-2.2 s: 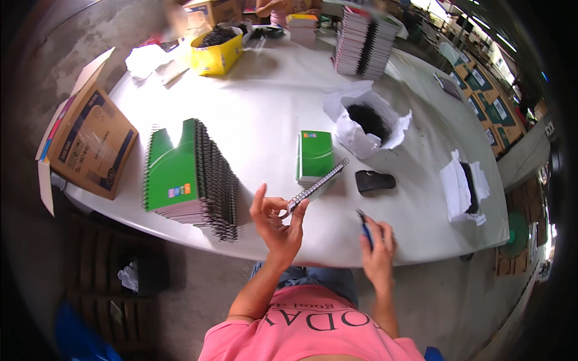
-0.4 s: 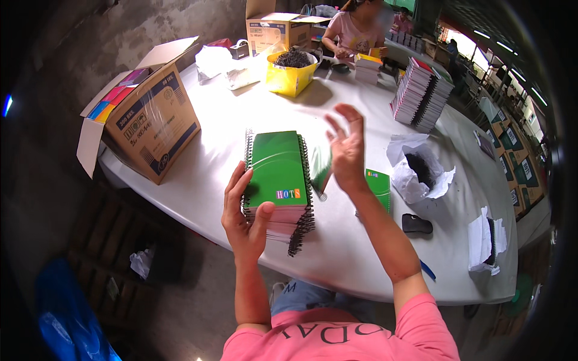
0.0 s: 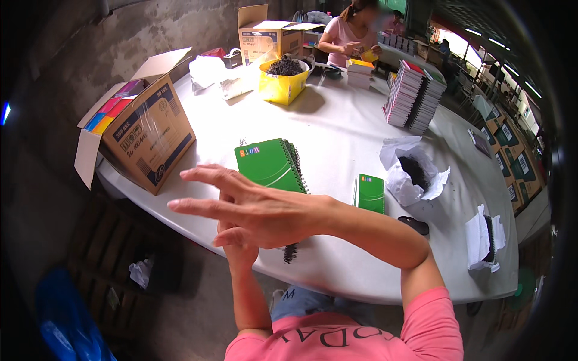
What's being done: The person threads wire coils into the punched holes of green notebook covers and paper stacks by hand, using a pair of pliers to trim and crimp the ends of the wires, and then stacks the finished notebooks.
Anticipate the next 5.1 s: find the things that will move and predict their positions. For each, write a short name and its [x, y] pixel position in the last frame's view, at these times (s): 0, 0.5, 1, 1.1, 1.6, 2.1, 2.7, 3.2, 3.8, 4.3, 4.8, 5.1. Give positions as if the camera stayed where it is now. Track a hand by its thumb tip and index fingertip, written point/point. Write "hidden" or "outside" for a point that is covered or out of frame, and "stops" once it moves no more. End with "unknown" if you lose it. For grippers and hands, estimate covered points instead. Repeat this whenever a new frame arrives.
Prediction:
green spiral notebook: [269, 167] [262, 183] [267, 176] stops
green spiral notebook: [371, 194] [371, 194] [371, 194] [371, 194] [370, 196] [387, 229] [378, 244] [372, 250] [372, 252] [372, 249] [370, 247] [368, 249]
paper-wrapped bundle of black wire coils: [485, 239] [485, 239] [485, 239] [485, 239] [485, 239] [485, 239] [481, 241] [478, 240] [458, 233] [472, 245] stops
left hand: [260, 210]/[225, 180] [233, 216]/[225, 183] [216, 220]/[210, 187] [206, 239]/[192, 202] [379, 256]/[380, 241] [378, 244]/[388, 220] [381, 250]/[384, 239] [378, 264]/[376, 247] [380, 265]/[374, 253] [388, 266]/[376, 250] [379, 258]/[370, 246] [380, 260]/[368, 243]
right hand: [223, 232]/[181, 203] [264, 134]/[258, 131] [315, 151]/[323, 134] [361, 178]/[380, 161] [367, 195]/[377, 195] [379, 230]/[383, 223] [489, 233]/[502, 233] [490, 244]/[490, 246] [456, 248]/[474, 233] [447, 231]/[459, 219] [463, 239]/[466, 228] [437, 241]/[439, 222]

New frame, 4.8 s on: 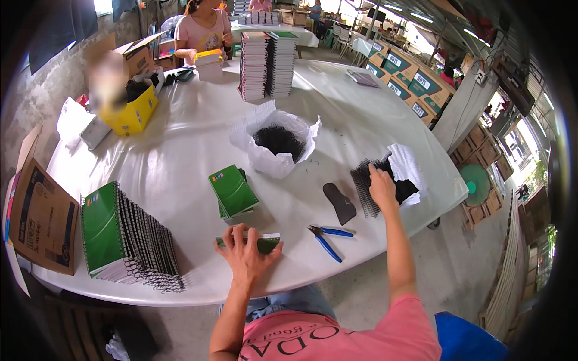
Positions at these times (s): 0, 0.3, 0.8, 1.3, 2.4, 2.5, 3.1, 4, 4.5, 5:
green spiral notebook: [250, 243] [249, 246] [250, 246] [249, 243] [251, 247] [251, 247] [252, 253] [251, 250] [246, 250] [248, 255]
black rubber pad: [340, 203] [340, 203] [340, 203] [340, 203] [345, 192] [344, 192] [296, 251] [295, 225] [295, 225] [290, 251]
black wire coil: hidden hidden [287, 239] [294, 237] [305, 254] [304, 255] [304, 255] [281, 247] [281, 245] [293, 255]
left hand: [276, 245]/[256, 239] [278, 246]/[254, 236] [280, 247]/[255, 235] [281, 247]/[260, 232] [279, 257]/[259, 243] [279, 257]/[258, 244] [280, 259]/[258, 251] [272, 250]/[261, 243] [269, 252]/[252, 246] [268, 259]/[243, 251]
right hand: [374, 180]/[371, 167] [332, 201]/[323, 181] [287, 239]/[276, 234] [287, 239]/[281, 234] [334, 205]/[350, 181] [332, 204]/[346, 182] [300, 243]/[288, 239] [275, 248]/[278, 243] [288, 248]/[281, 240] [287, 243]/[278, 233]

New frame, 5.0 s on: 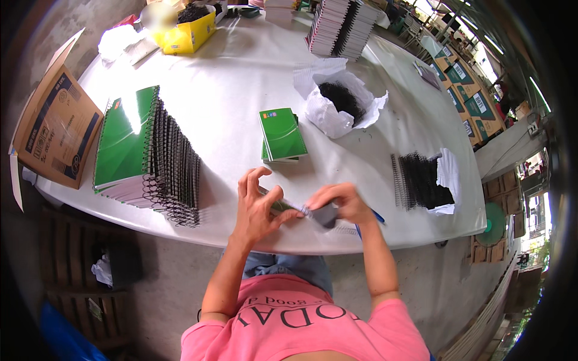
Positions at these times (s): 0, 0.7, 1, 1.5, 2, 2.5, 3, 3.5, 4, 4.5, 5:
green spiral notebook: [282, 206] [285, 201] [283, 200] [281, 201] [293, 201] [294, 184] [289, 178] [286, 170] [217, 180] [135, 132] [132, 137]
blue-handled pliers: [375, 218] [375, 218] [375, 218] [375, 218] [375, 218] [332, 218] [302, 214] [319, 215] [345, 213] [364, 212] [364, 212]
black rubber pad: [325, 215] [307, 186] [318, 196] [280, 199] [333, 162] stops
black wire coil: [327, 219] [325, 220] [325, 219] [307, 210] [302, 192] [301, 178] [298, 170] [289, 166] [229, 157] [116, 136] [109, 146]
left hand: [300, 216]/[276, 199] [299, 214]/[279, 195] [298, 209]/[274, 187] [292, 207]/[254, 172] [278, 189]/[258, 174] [283, 189]/[233, 156] [275, 193]/[226, 165] [265, 184]/[216, 164] [183, 229]/[143, 217] [118, 174]/[94, 155] [142, 169]/[98, 145]
right hand: [324, 205]/[319, 192] [310, 198]/[303, 192] [309, 196]/[302, 186] [292, 194]/[283, 184] [343, 183]/[355, 160] [328, 223]/[336, 198] [293, 224]/[301, 195] [315, 224]/[317, 200] [277, 147]/[307, 79] [147, 73]/[151, 76] [143, 76]/[142, 89]

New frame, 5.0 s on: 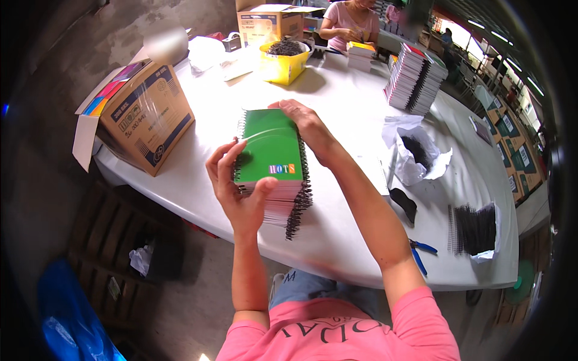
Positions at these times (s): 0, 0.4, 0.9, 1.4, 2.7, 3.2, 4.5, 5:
green spiral notebook: [376, 172] [376, 172] [373, 165] [382, 158] [369, 227] [369, 228] [367, 234] [367, 232]
black rubber pad: [404, 205] [404, 205] [404, 205] [404, 205] [404, 205] [404, 205] [394, 238] [397, 225]
black wire coil: hidden hidden hidden hidden hidden [403, 239] [399, 258] [396, 253]
left hand: [284, 176]/[235, 141] [337, 272]/[321, 232] [372, 202]/[362, 177] [372, 201]/[359, 175] [385, 239]/[376, 221] [387, 240]/[378, 221] [383, 244]/[367, 230] [378, 245]/[364, 229]
right hand: [285, 98]/[271, 108] [415, 167]/[414, 163] [372, 172]/[387, 163] [382, 172]/[394, 156] [435, 224]/[433, 210] [402, 238]/[398, 232] [398, 242]/[394, 234] [394, 235]/[390, 226]

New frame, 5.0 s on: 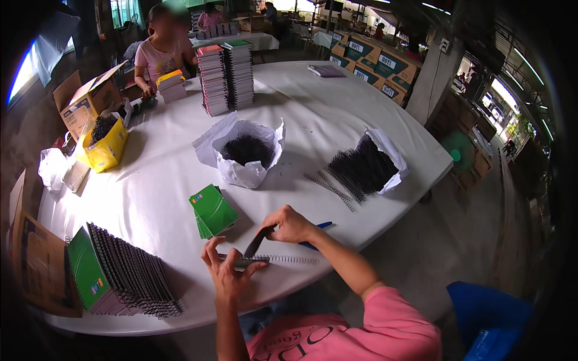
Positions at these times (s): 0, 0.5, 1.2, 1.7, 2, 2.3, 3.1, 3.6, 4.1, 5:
green spiral notebook: [242, 262] [243, 264] [240, 263] [233, 252] [247, 248] [240, 244] [233, 241] [220, 249] [61, 208] [82, 271]
blue-handled pliers: [318, 231] [318, 231] [318, 231] [318, 231] [310, 245] [305, 243] [259, 286] [319, 241] stops
black rubber pad: [257, 242] [245, 260] [224, 246] [285, 191] stops
black wire coil: [284, 260] [272, 261] [254, 261] [235, 243] [250, 236] [249, 233] [242, 233] [218, 239] [83, 208] [108, 246]
left hand: [261, 264]/[237, 261] [253, 266]/[216, 251] [250, 267]/[213, 248] [211, 256]/[193, 248] [230, 251]/[185, 239] [240, 245]/[184, 237] [238, 254]/[195, 250] [200, 280]/[170, 270] [107, 304]/[60, 298] [94, 302]/[76, 282]
right hand: [268, 247]/[256, 244] [251, 249]/[237, 244] [232, 251]/[227, 247] [294, 226]/[295, 204] [301, 253]/[307, 228] [312, 251]/[312, 232] [272, 272]/[254, 270] [265, 248]/[265, 212] [59, 159]/[54, 123] [88, 218]/[88, 213]

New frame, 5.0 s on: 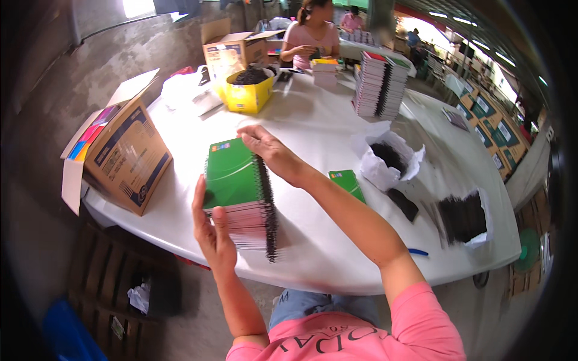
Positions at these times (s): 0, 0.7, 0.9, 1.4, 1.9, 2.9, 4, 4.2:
green spiral notebook: [232, 173] [247, 169] stops
green spiral notebook: [347, 185] [349, 203] [365, 238] [355, 242] [347, 248] [343, 243] [342, 247] [348, 252]
black wire coil: hidden hidden hidden hidden hidden [406, 244] [377, 255] [387, 269]
left hand: [216, 208]/[198, 181] [368, 239]/[372, 217] [365, 235]/[368, 217] [361, 248]/[353, 231] [363, 252]/[352, 239] [358, 254]/[351, 239] [354, 258]/[349, 247] [364, 262]/[351, 248]
right hand: [247, 137]/[240, 134] [356, 219]/[361, 204] [363, 241]/[365, 229] [424, 211]/[432, 205] [436, 207]/[436, 199] [363, 253]/[370, 249] [370, 251]/[370, 249] [364, 225]/[362, 204]

